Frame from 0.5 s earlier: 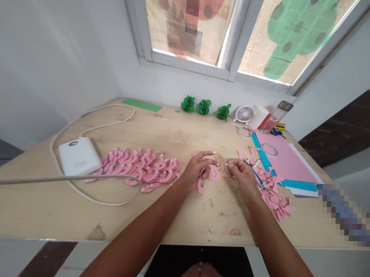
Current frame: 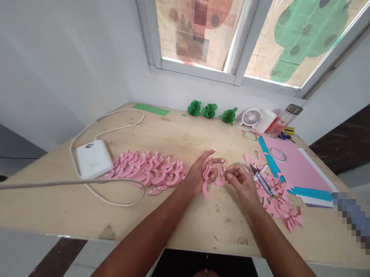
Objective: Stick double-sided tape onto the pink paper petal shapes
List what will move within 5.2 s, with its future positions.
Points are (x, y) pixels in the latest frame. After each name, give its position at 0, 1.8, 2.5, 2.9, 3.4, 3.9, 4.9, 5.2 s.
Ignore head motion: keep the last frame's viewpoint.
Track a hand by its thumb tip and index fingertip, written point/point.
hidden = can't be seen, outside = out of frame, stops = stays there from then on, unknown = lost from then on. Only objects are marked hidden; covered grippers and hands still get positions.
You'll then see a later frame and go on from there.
curved pink paper petal: (205, 187) (215, 191) (224, 177) (220, 181) (224, 181) (225, 179) (228, 175) (227, 176)
right hand: (228, 174)/(227, 173) (221, 178)/(229, 158) (233, 173)/(240, 154) (234, 171)/(240, 155) (230, 172)/(235, 157) (232, 171)/(237, 157) (241, 167)/(247, 155) (239, 168)/(246, 155)

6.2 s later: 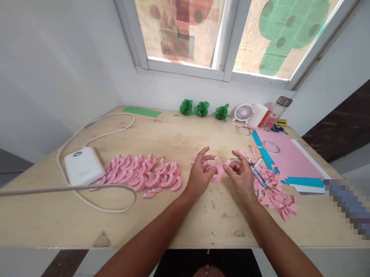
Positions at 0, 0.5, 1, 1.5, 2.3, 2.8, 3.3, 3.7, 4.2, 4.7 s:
left hand: (217, 170)/(209, 148) (217, 170)/(209, 148) (212, 167)/(205, 148) (212, 167)/(206, 148) (212, 168)/(207, 148) (212, 168)/(207, 148) (211, 168)/(207, 148) (209, 167)/(204, 147) (212, 169)/(209, 149) (217, 166)/(209, 148)
right hand: (225, 166)/(232, 152) (230, 164)/(233, 153) (219, 170)/(216, 170) (220, 169)/(216, 168) (220, 169)/(216, 169) (220, 169)/(216, 168) (219, 170)/(214, 169) (221, 168)/(217, 164) (218, 171)/(217, 172) (220, 170)/(222, 177)

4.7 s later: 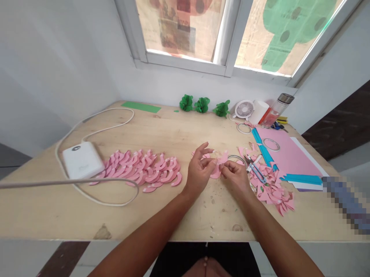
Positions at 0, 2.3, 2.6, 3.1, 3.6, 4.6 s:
curved pink paper petal: (220, 164) (177, 179) stops
right hand: (220, 167)/(221, 174) (194, 162)/(187, 161) (241, 147)/(237, 146) (244, 148)/(243, 153) (247, 146)/(245, 153) (222, 161)/(221, 157)

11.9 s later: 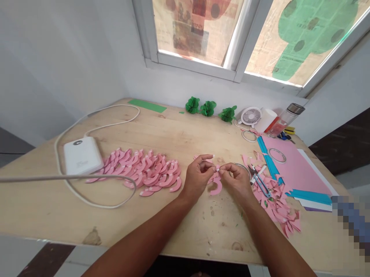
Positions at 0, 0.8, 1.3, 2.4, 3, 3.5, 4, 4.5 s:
left hand: (217, 169)/(214, 158) (218, 169)/(215, 160) (218, 169)/(215, 160) (217, 171)/(212, 160) (217, 171)/(211, 161) (217, 171)/(210, 160) (218, 171)/(212, 160) (220, 175)/(216, 158)
right hand: (221, 171)/(219, 173) (222, 171)/(221, 174) (222, 171)/(221, 174) (222, 170)/(221, 174) (222, 172)/(220, 174) (224, 171)/(221, 172) (220, 171)/(221, 174) (226, 166)/(226, 170)

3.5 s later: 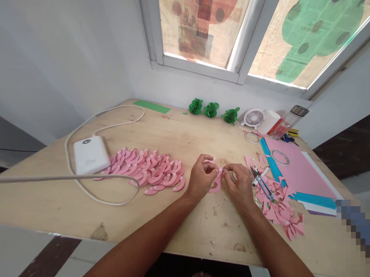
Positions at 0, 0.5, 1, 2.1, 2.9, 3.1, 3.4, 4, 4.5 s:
curved pink paper petal: (218, 183) (219, 184) (223, 179) (225, 184) (225, 185) (224, 185) (225, 184) (219, 171) (220, 170)
left hand: (220, 171)/(214, 161) (221, 172)/(215, 161) (223, 176)/(219, 159) (224, 180)/(226, 167) (223, 181)/(228, 168) (222, 180)/(226, 166) (222, 179)/(224, 164) (218, 167)/(212, 157) (221, 169)/(216, 159)

